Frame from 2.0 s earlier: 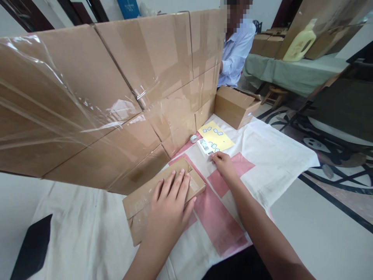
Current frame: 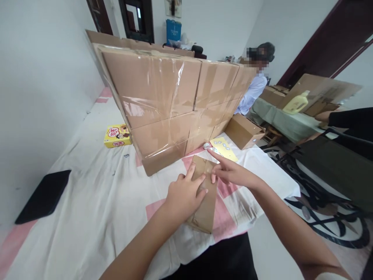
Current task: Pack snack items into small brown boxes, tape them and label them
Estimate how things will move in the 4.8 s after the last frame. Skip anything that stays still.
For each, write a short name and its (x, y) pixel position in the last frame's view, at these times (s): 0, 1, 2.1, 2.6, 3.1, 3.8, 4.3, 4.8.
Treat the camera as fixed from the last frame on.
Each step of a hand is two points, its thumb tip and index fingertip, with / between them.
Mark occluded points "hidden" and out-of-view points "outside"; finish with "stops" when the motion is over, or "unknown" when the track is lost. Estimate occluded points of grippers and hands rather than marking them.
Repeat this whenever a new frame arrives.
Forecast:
small brown cardboard box: (203, 194) (207, 198) (204, 198) (202, 197) (203, 198) (206, 186) (184, 184) hidden
yellow label sheet: (224, 149) (224, 149) (224, 149) (224, 149) (225, 149) (227, 149) (237, 151) (237, 151)
small white label sticker: hidden hidden hidden hidden hidden hidden (228, 159) (212, 175)
left hand: (205, 190)/(206, 176) (209, 191)/(205, 178) (211, 190)/(210, 179) (209, 188)/(211, 179) (209, 187)/(211, 179) (212, 208)/(204, 177) (167, 211)/(185, 188) unknown
right hand: (213, 173)/(208, 149) (200, 176)/(194, 158) (234, 149)/(234, 147) (225, 150)/(229, 149) unknown

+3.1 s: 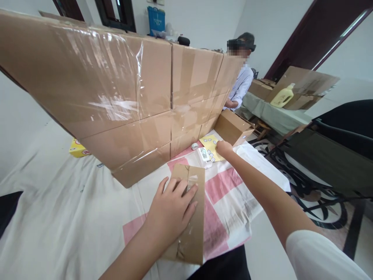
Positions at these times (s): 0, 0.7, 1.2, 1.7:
small brown cardboard box: (186, 214) (191, 197) (166, 196) hidden
yellow label sheet: (214, 148) (217, 148) (227, 150) (227, 150)
small white label sticker: hidden hidden (218, 159) (200, 180)
left hand: (193, 199)/(197, 187) (198, 222)/(188, 187) (144, 234)/(165, 203) unknown

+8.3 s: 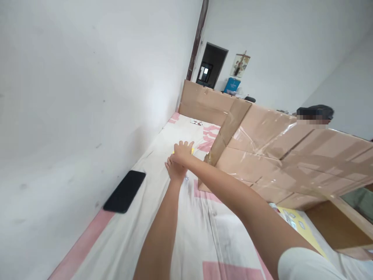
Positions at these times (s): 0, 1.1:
yellow snack box: (190, 151) (173, 143)
left hand: (186, 158)/(179, 153) (179, 152)/(169, 152)
right hand: (174, 153)/(177, 147) (179, 133)/(182, 135)

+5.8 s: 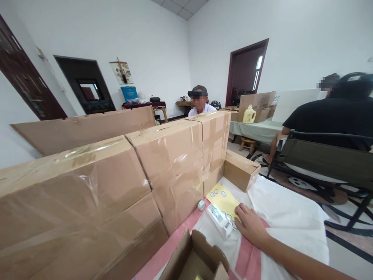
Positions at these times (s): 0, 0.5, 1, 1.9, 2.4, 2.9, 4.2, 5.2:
small brown cardboard box: (195, 261) (195, 261) (195, 261) outside outside outside outside outside
right hand: (237, 217)/(236, 218) (236, 216)/(236, 217) (238, 217)/(238, 220) outside outside/(192, 227) outside unknown

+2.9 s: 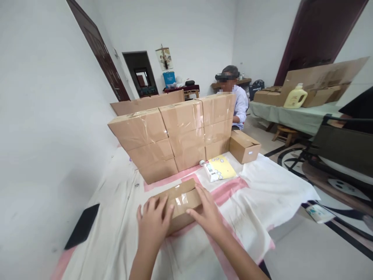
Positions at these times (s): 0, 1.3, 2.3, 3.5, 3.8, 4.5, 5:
small brown cardboard box: (178, 205) (166, 210) (172, 200) (172, 200) (171, 199) (169, 204) (168, 207)
left hand: (169, 203)/(168, 195) (179, 213)/(171, 193) (180, 204)/(171, 187) stops

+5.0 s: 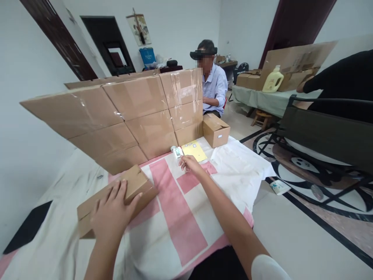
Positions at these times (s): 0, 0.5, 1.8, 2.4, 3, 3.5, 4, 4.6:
small brown cardboard box: (118, 201) (153, 197) (147, 196) (147, 195) (146, 187) stops
yellow label sheet: (194, 152) (194, 152) (194, 152) (194, 152) (194, 151) (191, 146) (194, 152) (182, 147)
strip of clear tape: (181, 162) (174, 170) (140, 183) (140, 188) (154, 181) hidden hidden hidden
left hand: (137, 193)/(125, 181) (162, 173)/(165, 171) (139, 194)/(133, 192) (141, 204)/(135, 179) (219, 184)/(222, 185) (199, 167)/(192, 163) (197, 167)/(190, 163) (192, 164)/(193, 167)
right hand: (181, 157)/(182, 164) (180, 173)/(179, 172) (148, 186)/(147, 177) (151, 183)/(149, 179) (198, 156)/(201, 152) (200, 154)/(199, 153) (196, 159)/(198, 164) (193, 158)/(198, 166)

